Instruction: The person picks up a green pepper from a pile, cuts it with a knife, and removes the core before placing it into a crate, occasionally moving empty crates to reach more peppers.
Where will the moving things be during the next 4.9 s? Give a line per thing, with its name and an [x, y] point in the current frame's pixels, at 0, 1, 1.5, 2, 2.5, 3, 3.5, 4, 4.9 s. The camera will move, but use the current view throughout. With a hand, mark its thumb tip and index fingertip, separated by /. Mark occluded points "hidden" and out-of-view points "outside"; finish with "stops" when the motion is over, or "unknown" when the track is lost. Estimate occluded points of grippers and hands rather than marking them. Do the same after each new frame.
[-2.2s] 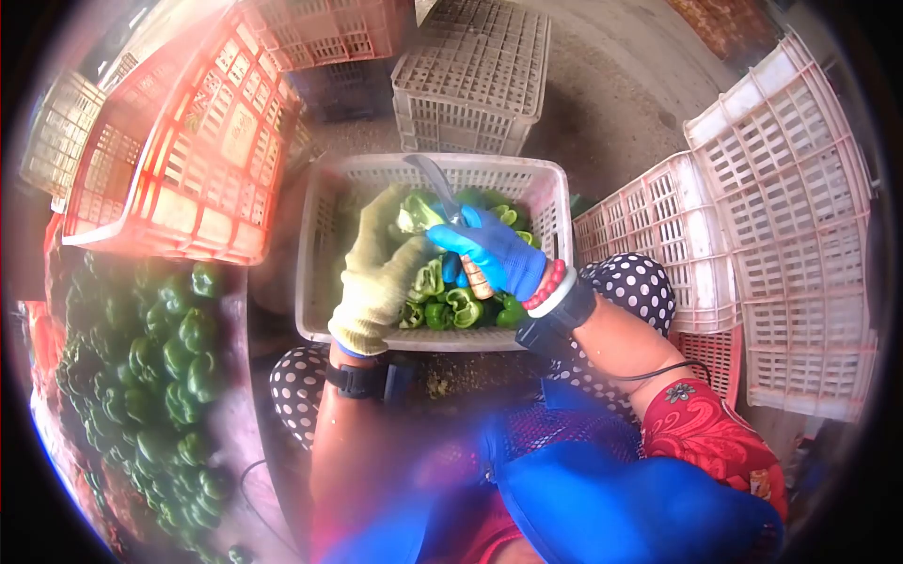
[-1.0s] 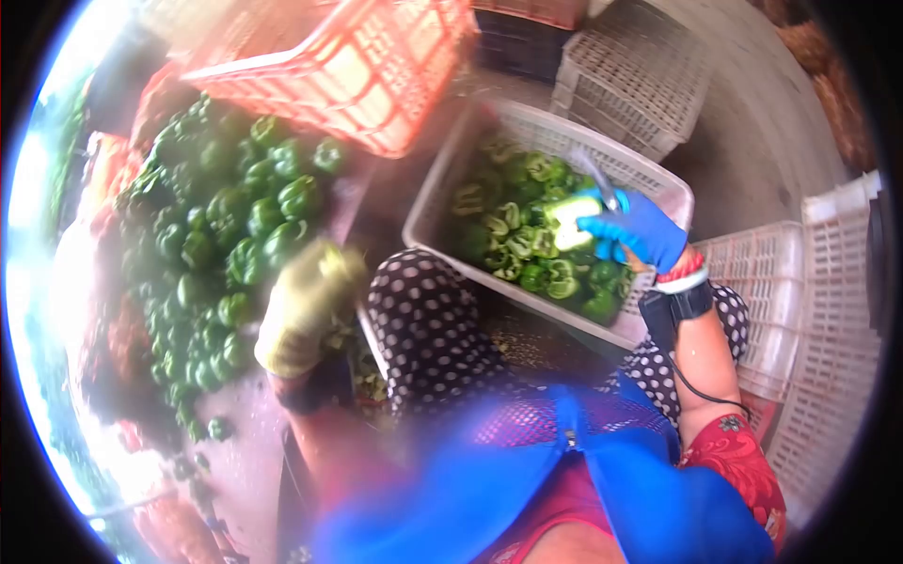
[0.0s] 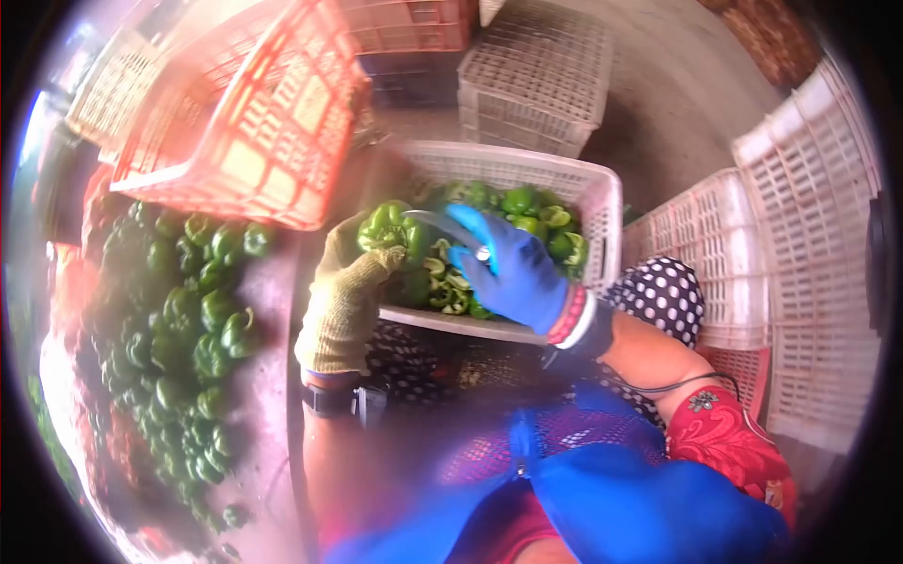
curved knife with wooden handle: [463, 237] [478, 243] [517, 270] [507, 209] [488, 241] [525, 211] [482, 246] [488, 230] [490, 223]
green pepper: [391, 233] [459, 242] [474, 242] [476, 230] [464, 227] [475, 220] [458, 232] [461, 229] [465, 223]
left hand: [396, 250]/[385, 211] [465, 251]/[444, 223] [475, 256]/[453, 213] [481, 240]/[474, 259] [468, 232]/[465, 246] [482, 224]/[482, 229] [469, 238]/[469, 237] [477, 238]/[476, 229] [475, 234]/[466, 230]
right hand: [458, 253]/[458, 205] [498, 262]/[499, 212] [496, 217]/[477, 244] [489, 244]/[482, 184] [477, 259]/[486, 200] [489, 236]/[485, 191] [476, 258]/[469, 192] [473, 241]/[480, 194] [474, 238]/[475, 197]

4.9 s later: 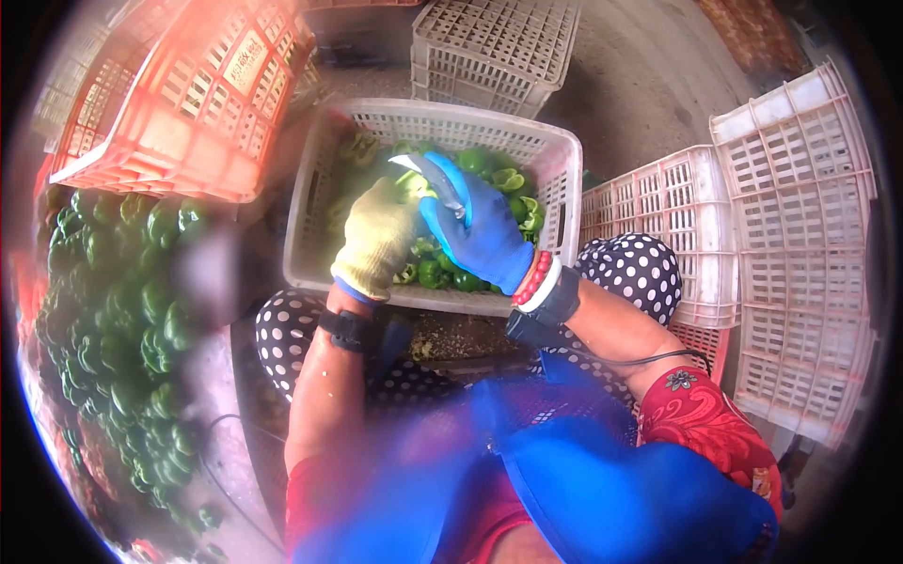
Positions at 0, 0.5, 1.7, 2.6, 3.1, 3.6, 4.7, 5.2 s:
curved knife with wooden handle: [443, 188] [449, 171] [475, 176] [423, 195] [425, 188] [435, 230] [439, 173] [448, 178]
green pepper: [182, 323] [182, 323] [182, 323] [373, 186] [405, 193] [381, 188] [400, 202] [421, 200]
left hand: [425, 200]/[414, 195] [410, 186]/[387, 191] [191, 355]/[177, 360] [365, 196]/[386, 181] [417, 212]/[406, 200] [393, 202]/[384, 182] [414, 224]/[406, 214] [432, 229]/[414, 226]
right hand: [425, 205]/[426, 158] [423, 198]/[425, 166] [454, 155]/[438, 173] [429, 219]/[430, 174] [445, 230]/[452, 165] [443, 248]/[448, 242] [415, 221]/[405, 173] [411, 206]/[404, 180]

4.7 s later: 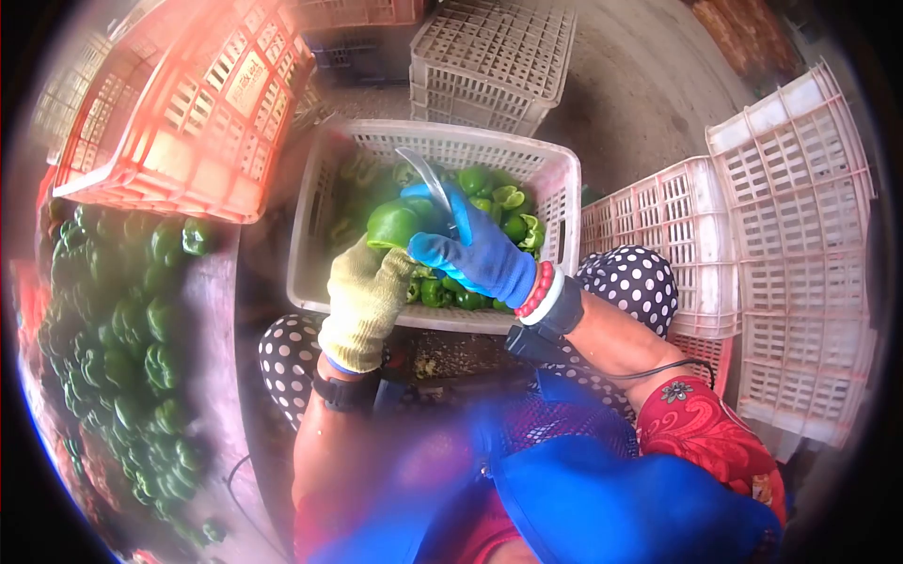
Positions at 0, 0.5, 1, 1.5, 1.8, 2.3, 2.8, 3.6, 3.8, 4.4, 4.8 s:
curved knife with wooden handle: [439, 197] [448, 201] [460, 205] [468, 184] [477, 190] [438, 202] [476, 180] [443, 196] [449, 196] [440, 238] [441, 219]
green pepper: [401, 226] [421, 223] [435, 230] [419, 223] [430, 232] [414, 231] [427, 216] [396, 220] [400, 220] hidden hidden
left hand: [415, 248]/[408, 236] [433, 251]/[416, 249] [432, 229]/[432, 229] [365, 228]/[391, 218] [434, 241]/[433, 238] [425, 252]/[412, 246] [422, 233]/[424, 230] [420, 230]/[402, 211] [424, 232]/[409, 220] [230, 385]/[211, 382] [198, 234]/[194, 240]
right hand: [416, 246]/[406, 198] [412, 231]/[405, 203] [425, 195]/[416, 213] [433, 209]/[427, 196] [441, 207]/[442, 202] [418, 232]/[419, 214] [445, 186]/[435, 192] [413, 210]/[402, 204] [421, 211]/[404, 208] [433, 259]/[427, 259] [422, 227]/[415, 234]

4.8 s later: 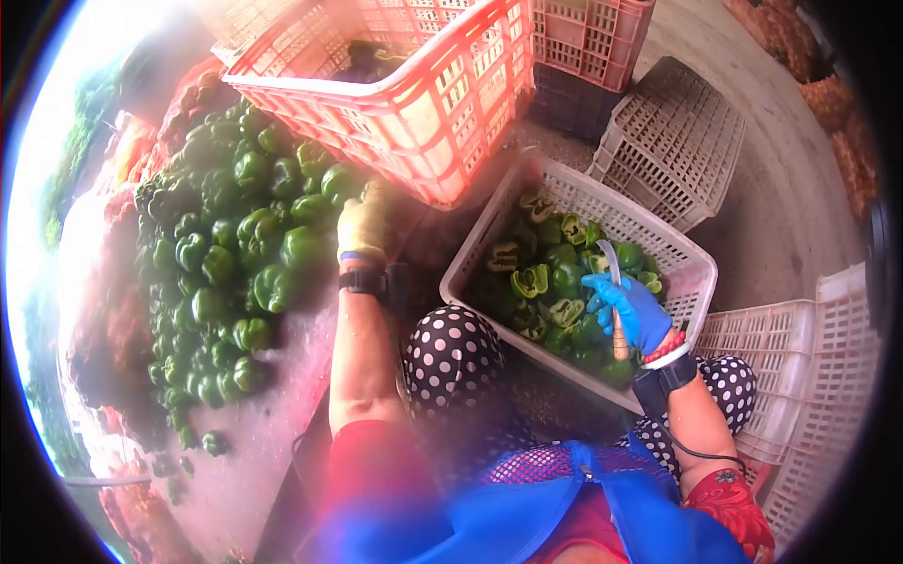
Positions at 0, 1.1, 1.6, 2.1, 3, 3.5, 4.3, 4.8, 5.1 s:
curved knife with wooden handle: [615, 282] [598, 281] [600, 280] [605, 279] [568, 327] [650, 269] [622, 278] [626, 287] [631, 286]
green pepper: [378, 195] [599, 273] [601, 272] [604, 270] [613, 285] [618, 271] [602, 282] stops
left hand: [382, 193]/[370, 197] [603, 298]/[580, 262] [597, 291]/[588, 252] [600, 291]/[589, 255] [618, 299]/[609, 258] [614, 294]/[601, 267] [604, 292]/[582, 288] [610, 286]/[587, 283] [610, 288]/[585, 292]
right hand: [601, 282]/[587, 285] [605, 302]/[623, 249] [604, 300]/[626, 252] [609, 298]/[629, 250] [577, 342]/[581, 334] [649, 252]/[613, 253] [609, 296]/[606, 262] [608, 299]/[609, 271] [612, 291]/[602, 269]

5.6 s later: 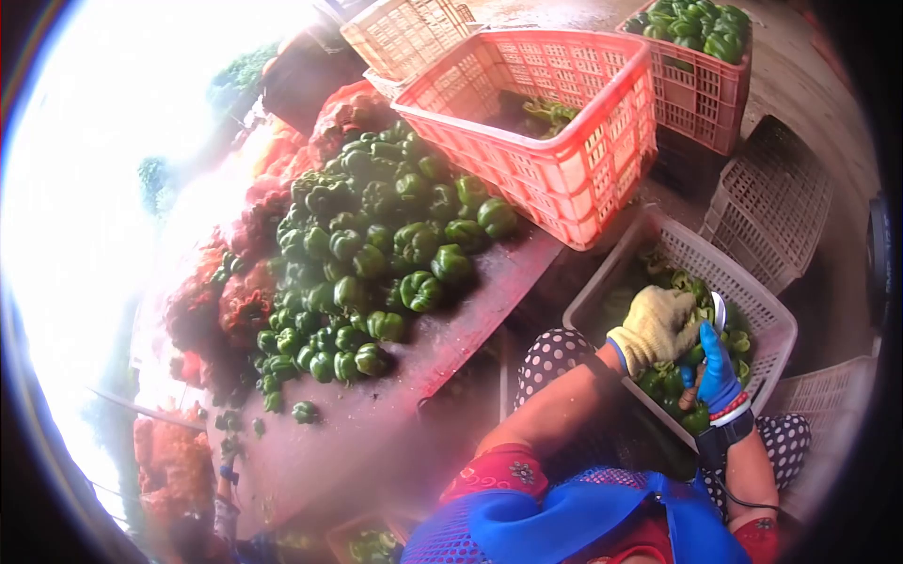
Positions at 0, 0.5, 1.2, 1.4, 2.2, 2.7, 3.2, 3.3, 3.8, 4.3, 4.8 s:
curved knife with wooden handle: [715, 327] [705, 360] [682, 384] [698, 354] [732, 339] [695, 386] [694, 347] [704, 330] [701, 312] stops
large green pepper: [420, 290] [420, 290] [440, 286] [443, 286] [602, 250] [623, 249] [647, 265] [653, 266] [689, 292] [685, 303] [692, 305]
left hand: [703, 324]/[685, 315] [495, 384]/[474, 382] [449, 287]/[418, 292] [450, 291]/[421, 297] [603, 260]/[613, 237] [632, 254]/[646, 246] [654, 274]/[666, 271] [666, 286]/[669, 269] [704, 306]/[696, 287] [698, 313]/[675, 301] [704, 319]/[682, 308]
right hand: [708, 322]/[686, 328] [686, 352]/[689, 360] [672, 348]/[678, 361] [704, 315]/[693, 322] [730, 309]/[713, 319] [691, 346]/[690, 362] [681, 361]/[687, 353] [691, 338]/[693, 339] [700, 329]/[723, 299] [695, 339]/[717, 310] [697, 340]/[722, 301]

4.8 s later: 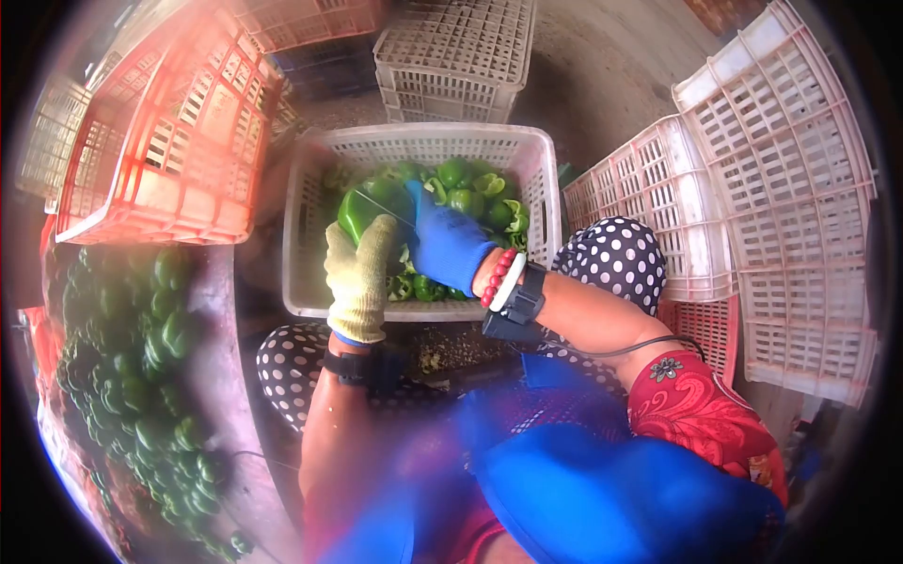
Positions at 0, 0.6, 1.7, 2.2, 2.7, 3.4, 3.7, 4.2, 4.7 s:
curved knife with wooden handle: [394, 214] [403, 224] hidden [416, 230] [405, 206] [420, 173] [404, 220] [431, 176] [411, 204]
large green pepper: [374, 210] [386, 219] [398, 235] [308, 221] [377, 235] [304, 233] [359, 229] [386, 220] [381, 220]
left hand: [389, 219]/[365, 221] [377, 223]/[398, 217] [413, 276]/[375, 216] [323, 246]/[318, 196] [386, 256]/[357, 197] [258, 244]/[298, 206] [315, 211]/[334, 195] [393, 246]/[383, 211] [385, 233]/[380, 238]
right hand: [410, 238]/[412, 178] [411, 238]/[399, 207] [403, 240]/[393, 208] [415, 236]/[413, 220] [387, 262]/[374, 190] [432, 211]/[401, 225] [374, 226]/[366, 233] [399, 229]/[393, 198] [390, 250]/[391, 210]

